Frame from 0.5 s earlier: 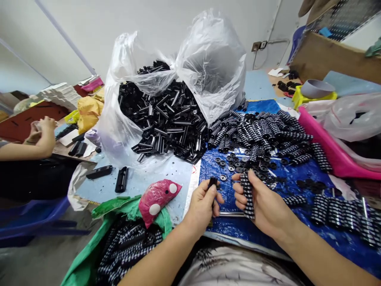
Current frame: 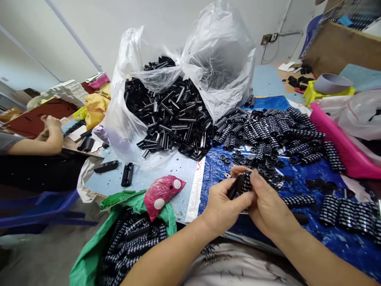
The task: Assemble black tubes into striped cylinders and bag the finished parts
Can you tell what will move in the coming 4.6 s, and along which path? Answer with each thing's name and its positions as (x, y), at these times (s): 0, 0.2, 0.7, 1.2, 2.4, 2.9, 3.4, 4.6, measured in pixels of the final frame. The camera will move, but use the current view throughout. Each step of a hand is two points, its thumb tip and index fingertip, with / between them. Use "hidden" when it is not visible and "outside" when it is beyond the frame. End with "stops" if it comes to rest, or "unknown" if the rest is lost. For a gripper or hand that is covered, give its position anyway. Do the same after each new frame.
green woven sack: (126, 242) (126, 242) (126, 242) (126, 242) (126, 242) (126, 242) (130, 283) outside
black plastic tube: (235, 188) (224, 188) (231, 189) (212, 183) (160, 215) hidden hidden hidden
striped cylinder: (246, 185) (236, 191) (235, 198) (209, 188) (158, 220) hidden hidden hidden
left hand: (256, 195)/(246, 196) (250, 195)/(238, 197) (237, 184)/(237, 188) (219, 187)/(218, 185) (161, 227)/(160, 218) (153, 264)/(159, 255) (108, 232)/(104, 227) (131, 249)/(133, 237)
right hand: (253, 175)/(239, 167) (233, 216)/(247, 172) (232, 213)/(241, 184) (237, 218)/(236, 197) (243, 226)/(238, 218) unknown

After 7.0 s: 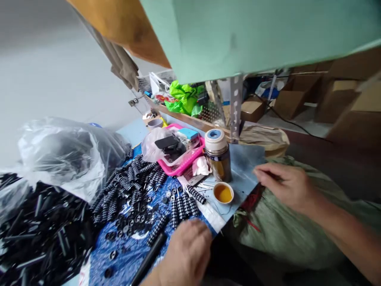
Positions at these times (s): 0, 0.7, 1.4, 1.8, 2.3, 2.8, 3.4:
white tissue: (201, 166) (194, 194) (180, 266) (152, 245) (161, 249) (203, 241) (192, 230)
torn piece of white tissue: hidden hidden hidden hidden hidden (157, 173) (168, 165)
left hand: (209, 239)/(215, 233) (187, 195)/(189, 196) (184, 266)/(185, 270) (148, 242)/(159, 250) (165, 255)/(169, 282) (156, 179)/(164, 175) (187, 173)/(177, 175)
right hand: (257, 179)/(253, 179) (238, 229)/(231, 213) (181, 234)/(181, 226) (145, 232)/(146, 231) (152, 225)/(151, 228) (192, 225)/(194, 235) (184, 216)/(191, 212)

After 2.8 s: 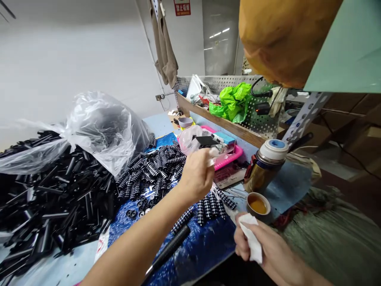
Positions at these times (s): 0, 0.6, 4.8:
white tissue: (252, 237) (240, 223) hidden
torn piece of white tissue: (211, 160) (203, 159) (203, 163)
left hand: (211, 166)/(216, 164) (223, 171)/(209, 171) unknown
right hand: (243, 218)/(237, 229) (236, 207)/(234, 207) unknown

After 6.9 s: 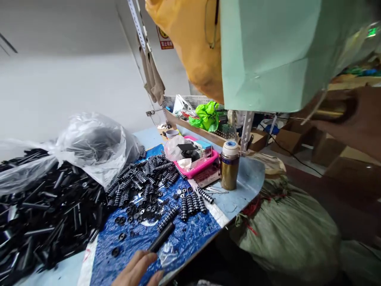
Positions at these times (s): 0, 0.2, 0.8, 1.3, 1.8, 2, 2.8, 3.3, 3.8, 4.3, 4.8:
small mallet with black handle: (157, 243) (157, 243) (157, 243) (157, 243) (157, 243) (157, 243) (157, 243) (157, 243) (157, 243) (146, 275) (118, 285)
black plastic tube: hidden hidden hidden hidden (100, 222) (75, 247) (105, 272) (88, 285) outside outside outside
striped cylinder: hidden hidden hidden hidden (156, 184) (153, 198) (121, 266) outside outside outside outside

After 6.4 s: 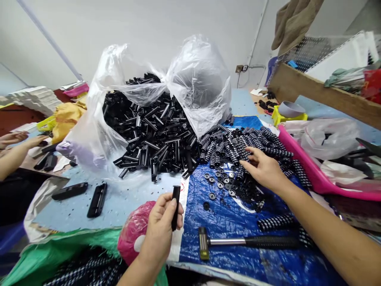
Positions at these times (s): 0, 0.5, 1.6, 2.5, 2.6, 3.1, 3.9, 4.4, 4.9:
small mallet with black handle: (249, 241) (249, 241) (249, 241) (249, 241) (249, 241) (249, 241) (234, 222) (231, 259) (239, 241)
black plastic tube: (175, 207) (187, 207) (192, 206) (218, 217) (213, 220) (218, 233) (195, 221) (196, 220) hidden
striped cylinder: hidden hidden (249, 166) (231, 206) (225, 215) (224, 238) (191, 226) (193, 225) hidden
left hand: (178, 198)/(176, 198) (193, 203)/(190, 205) (197, 203)/(195, 205) (242, 226)/(233, 223) (238, 228)/(228, 225) (224, 221)/(225, 220) (202, 234)/(194, 227) (201, 234)/(193, 223) (188, 194)/(186, 189)
right hand: (241, 162)/(244, 152) (273, 193)/(278, 189) (247, 171)/(241, 164) (239, 227)/(233, 188) (227, 253)/(239, 195) (223, 258)/(233, 224) (235, 234)/(229, 223) (218, 267)/(211, 261) (240, 232)/(237, 223)

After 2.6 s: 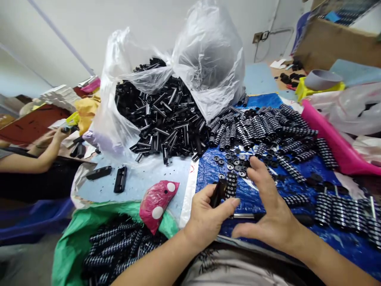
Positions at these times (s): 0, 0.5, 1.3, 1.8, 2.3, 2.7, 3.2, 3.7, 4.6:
small mallet with black handle: (257, 217) (257, 217) (241, 198) (238, 229) (247, 216) stops
black plastic tube: (218, 193) (222, 203) (204, 197) (205, 196) hidden hidden hidden hidden hidden
striped cylinder: (230, 189) (228, 207) (200, 200) (202, 200) hidden hidden hidden hidden hidden
black plastic tube: hidden hidden hidden hidden hidden (199, 145) (203, 151) (192, 189) (219, 193)
striped cylinder: hidden hidden hidden hidden hidden hidden (317, 151) (302, 168) (230, 189)
left hand: (241, 199)/(233, 198) (227, 192)/(231, 194) (210, 207)/(203, 202) (209, 207)/(201, 199) (196, 172)/(194, 169) (200, 152)/(200, 153) (199, 158)/(199, 160) (202, 176)/(195, 177) (239, 199)/(231, 195)
right hand: (231, 220)/(244, 170) (227, 224)/(235, 193) (241, 206)/(235, 197) (223, 232)/(218, 227) (246, 206)/(243, 198) (319, 155)/(319, 148) (321, 156)/(318, 163) (299, 166)/(288, 161) (235, 182)/(220, 177)

